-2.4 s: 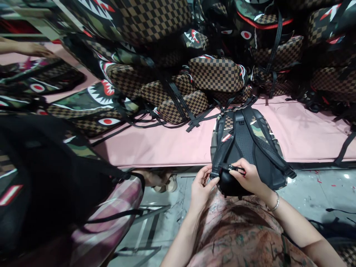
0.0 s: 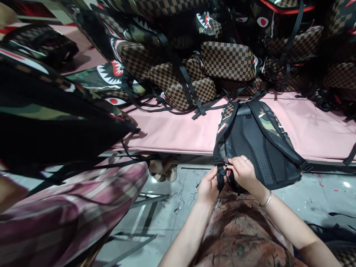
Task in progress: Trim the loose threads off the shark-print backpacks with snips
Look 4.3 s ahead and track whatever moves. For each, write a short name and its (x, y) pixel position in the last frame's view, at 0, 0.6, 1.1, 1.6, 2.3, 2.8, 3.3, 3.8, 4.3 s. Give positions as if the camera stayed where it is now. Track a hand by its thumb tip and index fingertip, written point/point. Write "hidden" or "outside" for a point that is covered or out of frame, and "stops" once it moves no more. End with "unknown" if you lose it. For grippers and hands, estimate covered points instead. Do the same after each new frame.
shark-print backpack with black padded back: (254, 145) (260, 147) (262, 149) stops
thread snips with red handle: (228, 165) (225, 162) (250, 178) (249, 194) (248, 196) (249, 193) (254, 187) (250, 183) (247, 184)
left hand: (219, 167)/(221, 167) (188, 221)/(186, 193) (225, 199)/(219, 171) (235, 204)/(233, 174) (236, 204)/(235, 175) (236, 201)/(235, 173) (235, 197)/(233, 172) (233, 186)/(232, 192) (234, 190)/(234, 193)
right hand: (229, 165)/(227, 164) (223, 162)/(220, 161) (247, 179)/(244, 174) (248, 196)/(243, 191) (247, 199)/(243, 194) (248, 195)/(244, 192) (252, 189)/(249, 186) (252, 188)/(248, 182) (249, 188)/(244, 181)

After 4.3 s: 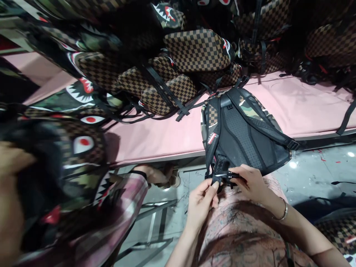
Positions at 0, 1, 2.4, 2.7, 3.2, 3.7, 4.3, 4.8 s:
shark-print backpack with black padded back: (244, 133) (244, 134) (242, 135) (238, 138) (230, 140) (222, 135) (221, 136) (220, 137)
thread snips with red handle: (232, 175) (239, 178) (247, 170) (238, 147) (215, 125) (209, 127) (205, 129) (201, 132)
left hand: (218, 185)/(220, 187) (220, 187)/(218, 194) (190, 172)/(201, 182) (214, 149)/(206, 140) (202, 149)/(201, 137) (198, 148)/(199, 137) stops
right hand: (233, 179)/(229, 173) (239, 182)/(235, 178) (242, 173)/(239, 172) (239, 148)/(235, 144) (216, 124)/(215, 123) (208, 128)/(208, 128) (206, 130)/(204, 129) (200, 133)/(201, 133)

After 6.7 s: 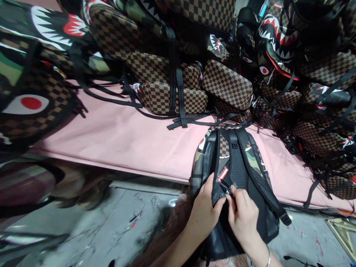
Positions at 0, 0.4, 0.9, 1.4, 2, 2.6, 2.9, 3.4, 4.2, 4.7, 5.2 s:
shark-print backpack with black padded back: (234, 191) (235, 192) (234, 193) (235, 193) (234, 192) (231, 186) (232, 183) (231, 181) (229, 182) (229, 183) (230, 184)
thread snips with red handle: (229, 191) (227, 190) (232, 182) (226, 182) (220, 182) (226, 163) (224, 159) (224, 156) (218, 162) (215, 166) (222, 164)
left hand: (219, 197)/(215, 174) (218, 196)/(215, 174) (217, 185)/(211, 174) (206, 174)/(207, 178) (207, 187)/(208, 177) (201, 183)/(207, 174) (200, 184)/(206, 178) (199, 182)/(206, 175) (201, 185)/(207, 175) (202, 184)/(209, 176) (203, 186)/(210, 179)
right hand: (231, 198)/(229, 194) (229, 195)/(227, 192) (228, 181)/(227, 184) (217, 182)/(223, 188) (219, 179)/(219, 182) (222, 167)/(223, 166) (221, 164)/(221, 163) (221, 160)/(221, 160) (214, 168)/(216, 167) (211, 173)/(213, 170) (218, 170)/(220, 168)

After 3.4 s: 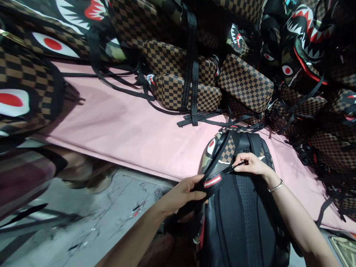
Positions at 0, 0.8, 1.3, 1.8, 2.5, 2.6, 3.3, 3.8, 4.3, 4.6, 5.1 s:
shark-print backpack with black padded back: (245, 198) (242, 198) (242, 200) (244, 202) (245, 206) (245, 207) (247, 211) (250, 212) (250, 209) (252, 212) (248, 212)
thread snips with red handle: (238, 165) (231, 172) (228, 178) (236, 176) (234, 177) (239, 169) (240, 178) (238, 182) (238, 190) (238, 196) (243, 197)
left hand: (209, 195)/(216, 186) (211, 199)/(218, 187) (212, 199)/(220, 188) (213, 200)/(221, 192) (217, 194)/(218, 176) (215, 190)/(216, 171) (192, 177)/(194, 178) (223, 184)/(227, 177) (226, 173)/(224, 178) (226, 172)/(223, 177) (222, 170)/(219, 172)
right hand: (234, 171)/(234, 170) (227, 180)/(228, 177) (224, 187)/(226, 182) (231, 184)/(232, 179) (232, 179)/(232, 178) (241, 168)/(237, 171) (235, 179)/(238, 188) (234, 183)/(233, 190) unknown

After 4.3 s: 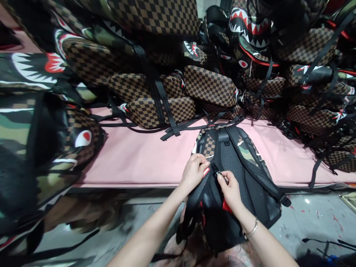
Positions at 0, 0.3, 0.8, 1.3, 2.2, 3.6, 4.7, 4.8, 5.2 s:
shark-print backpack with black padded back: (234, 183) (235, 184) (231, 185) (227, 184) (219, 191) hidden (222, 187) stops
thread snips with red handle: (219, 172) (220, 176) (224, 175) (292, 196) (231, 245) (248, 191) (242, 199) (245, 195) (236, 196)
left hand: (207, 162)/(207, 167) (207, 161)/(206, 166) (201, 160)/(201, 164) (229, 245)/(237, 222) (228, 189)/(226, 189) unknown

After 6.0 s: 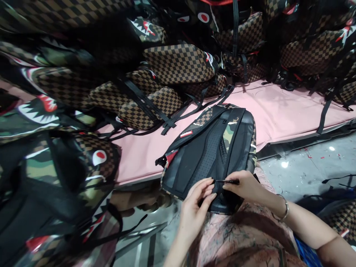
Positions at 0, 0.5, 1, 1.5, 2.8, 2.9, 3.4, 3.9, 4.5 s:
thread snips with red handle: (229, 182) (233, 167) (237, 167) (236, 182) (229, 196) (232, 192) (234, 171) (234, 172) (241, 164)
left hand: (212, 195)/(212, 183) (219, 187)/(217, 181) (215, 183)/(218, 185) (218, 183)/(220, 185) (221, 170)/(213, 179) (217, 167)/(212, 175) (217, 166)/(211, 172) stops
right hand: (224, 185)/(227, 190) (220, 176)/(228, 181) (239, 170)/(234, 167) (242, 187)/(238, 185) (230, 190)/(230, 193) (231, 191)/(230, 187) (237, 172)/(234, 170) (236, 172)/(234, 170) (238, 165)/(237, 165)

